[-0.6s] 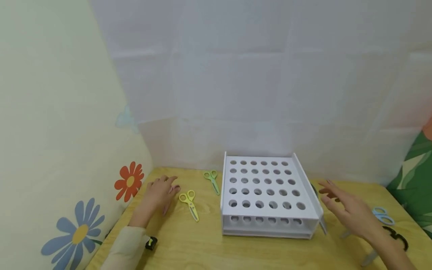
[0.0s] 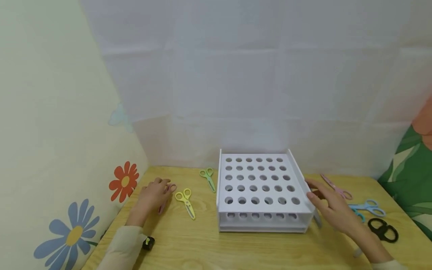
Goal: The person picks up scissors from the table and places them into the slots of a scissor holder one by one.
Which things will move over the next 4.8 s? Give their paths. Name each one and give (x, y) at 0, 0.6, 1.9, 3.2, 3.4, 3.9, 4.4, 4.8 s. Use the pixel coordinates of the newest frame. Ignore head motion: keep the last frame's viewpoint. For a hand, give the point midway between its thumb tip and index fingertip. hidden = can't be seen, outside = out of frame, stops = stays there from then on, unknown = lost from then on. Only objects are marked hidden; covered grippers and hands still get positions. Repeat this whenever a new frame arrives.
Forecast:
pink scissors: (167, 196) (167, 196) (172, 185) (173, 188) (171, 189) (169, 187) (171, 172) (181, 162)
left hand: (165, 184) (163, 186) (160, 188) (160, 185) (160, 184) (159, 179) (162, 170) (168, 167)

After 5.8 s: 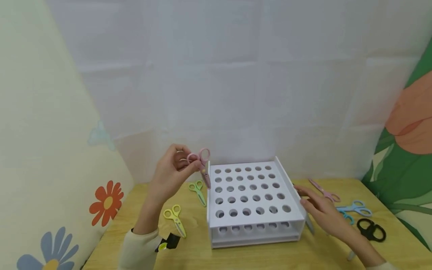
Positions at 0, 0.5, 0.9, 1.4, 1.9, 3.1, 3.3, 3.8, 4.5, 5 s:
pink scissors: (202, 166) (204, 160) (210, 164) (212, 167) (215, 169) (218, 176) stops
left hand: (188, 161) (191, 158) (198, 163) (201, 166) (204, 170) (207, 169) (203, 164) (193, 165) (191, 176) (189, 177)

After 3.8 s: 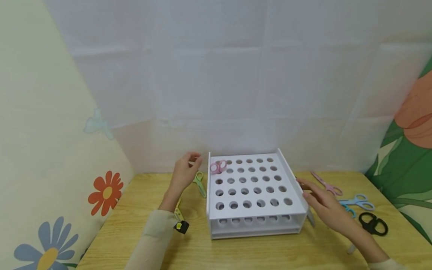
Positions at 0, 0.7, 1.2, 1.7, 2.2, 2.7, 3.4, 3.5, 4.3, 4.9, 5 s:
left hand: (193, 158) (191, 168) (189, 169) (187, 174) (186, 180) (186, 181) (183, 182) (184, 181) (189, 173) (189, 170) (189, 169)

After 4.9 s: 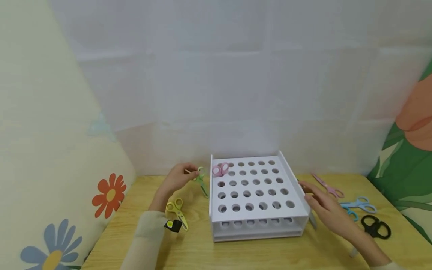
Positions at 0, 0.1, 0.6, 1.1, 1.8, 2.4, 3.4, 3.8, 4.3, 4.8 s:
light green scissors: (200, 180) (199, 179) (195, 167) (193, 155) (201, 155) (213, 166) (219, 173) (220, 175) (221, 179) (221, 180)
left hand: (191, 172) (192, 172) (188, 160) (184, 149) (191, 149) (205, 159) (214, 168) (215, 171) (216, 176) (216, 177)

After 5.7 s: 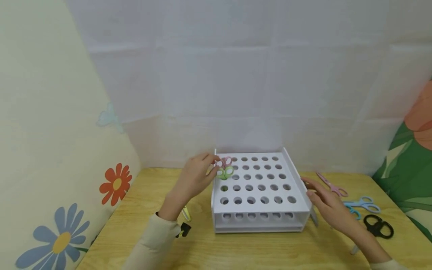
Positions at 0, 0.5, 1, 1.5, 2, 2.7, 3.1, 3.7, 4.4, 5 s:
yellow scissors: (186, 212) (186, 212) (186, 212) (186, 212) (179, 201) (183, 201) (185, 198) (185, 195) (185, 193) (182, 192)
left hand: (211, 165) (187, 177) (173, 188) (169, 199) (168, 199) (172, 197) (174, 191) (173, 185) (172, 180) (172, 178)

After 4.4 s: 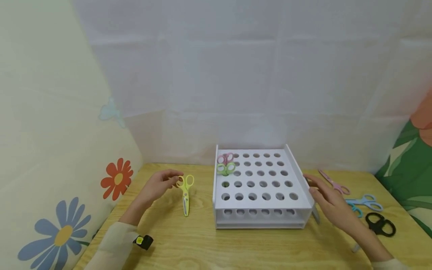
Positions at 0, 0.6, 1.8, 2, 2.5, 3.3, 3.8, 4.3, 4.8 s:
yellow scissors: (185, 191) (185, 190) (192, 184) (194, 184) (200, 184) (204, 168) (209, 168) (217, 168) (223, 174)
left hand: (173, 176) (173, 174) (182, 169) (183, 169) (187, 170) (180, 161) (188, 162) (198, 161) (207, 169)

